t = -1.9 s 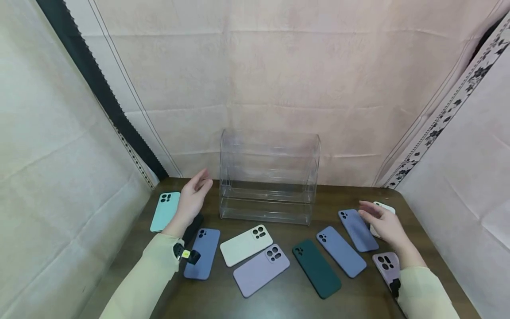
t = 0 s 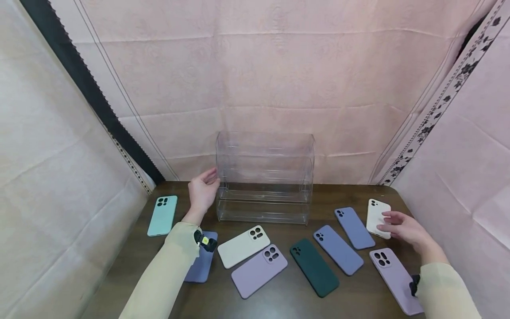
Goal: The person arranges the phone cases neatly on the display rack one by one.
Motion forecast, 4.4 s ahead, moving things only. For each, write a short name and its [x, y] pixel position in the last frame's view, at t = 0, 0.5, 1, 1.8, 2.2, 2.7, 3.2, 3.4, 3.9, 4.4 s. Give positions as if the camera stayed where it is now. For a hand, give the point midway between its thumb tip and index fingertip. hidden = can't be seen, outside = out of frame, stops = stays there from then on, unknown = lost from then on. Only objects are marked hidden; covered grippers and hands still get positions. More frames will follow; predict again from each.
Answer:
lavender phone case: [397, 281] [397, 281] [397, 281] [394, 277] [395, 277] [394, 274] [379, 247] [372, 235] [334, 206] [308, 190]
right hand: [378, 220] [383, 248] [384, 258] [385, 261] [386, 261] [389, 256] unknown

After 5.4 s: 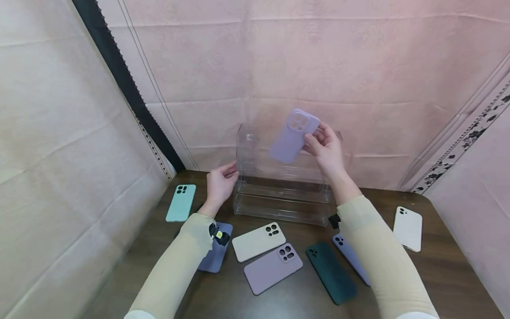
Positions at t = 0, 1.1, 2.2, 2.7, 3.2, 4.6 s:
lavender phone case: [294, 136] [270, 116] [260, 120] stops
right hand: [307, 128] [281, 106] [268, 118] [268, 119] [273, 125] [334, 192]

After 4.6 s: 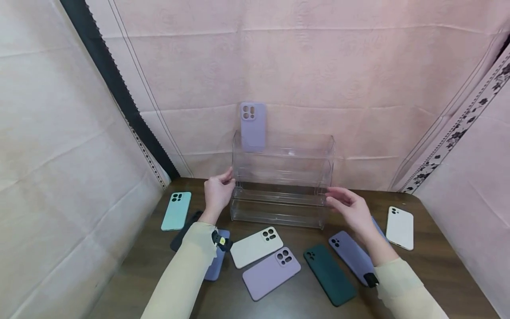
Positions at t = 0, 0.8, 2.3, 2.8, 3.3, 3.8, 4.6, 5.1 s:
right hand: [328, 194] [387, 214] [414, 223] [406, 227] [404, 228] [404, 229] [404, 233] [402, 236]

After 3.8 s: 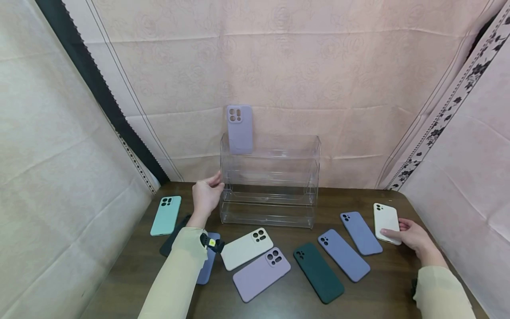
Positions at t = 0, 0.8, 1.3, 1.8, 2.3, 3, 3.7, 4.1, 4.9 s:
white phone case with small camera cutouts: [387, 223] [385, 222] [382, 222] [384, 221] [387, 220] [401, 205] [365, 168] [348, 150] [291, 132]

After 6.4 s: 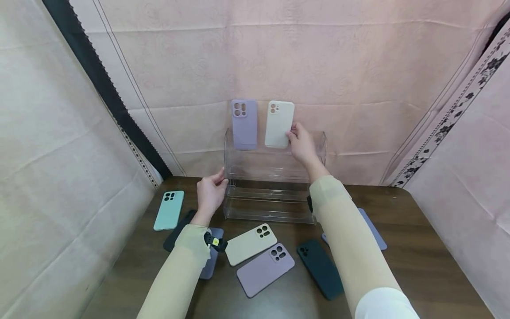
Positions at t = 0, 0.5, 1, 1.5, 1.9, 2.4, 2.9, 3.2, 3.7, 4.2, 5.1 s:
right hand: [286, 128] [285, 131] [284, 130] [283, 130] [283, 130] [289, 130] [291, 148] [301, 164] [336, 200] [362, 214] [368, 225]

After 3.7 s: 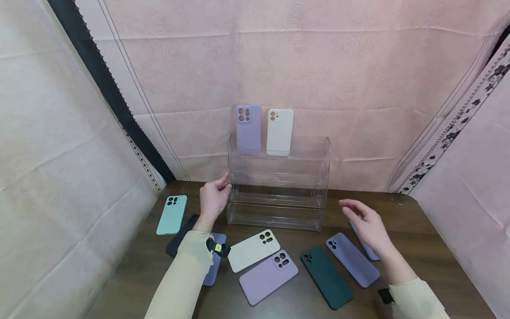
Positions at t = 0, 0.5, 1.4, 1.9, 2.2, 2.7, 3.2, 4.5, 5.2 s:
small blue phone case: [367, 241] [367, 241] [367, 241] [373, 239] [374, 239] [373, 237] [372, 237] [375, 237] [376, 219]
right hand: [340, 205] [367, 221] [373, 231] [371, 235] [371, 235] [371, 236] [371, 236] [377, 236] [378, 224]

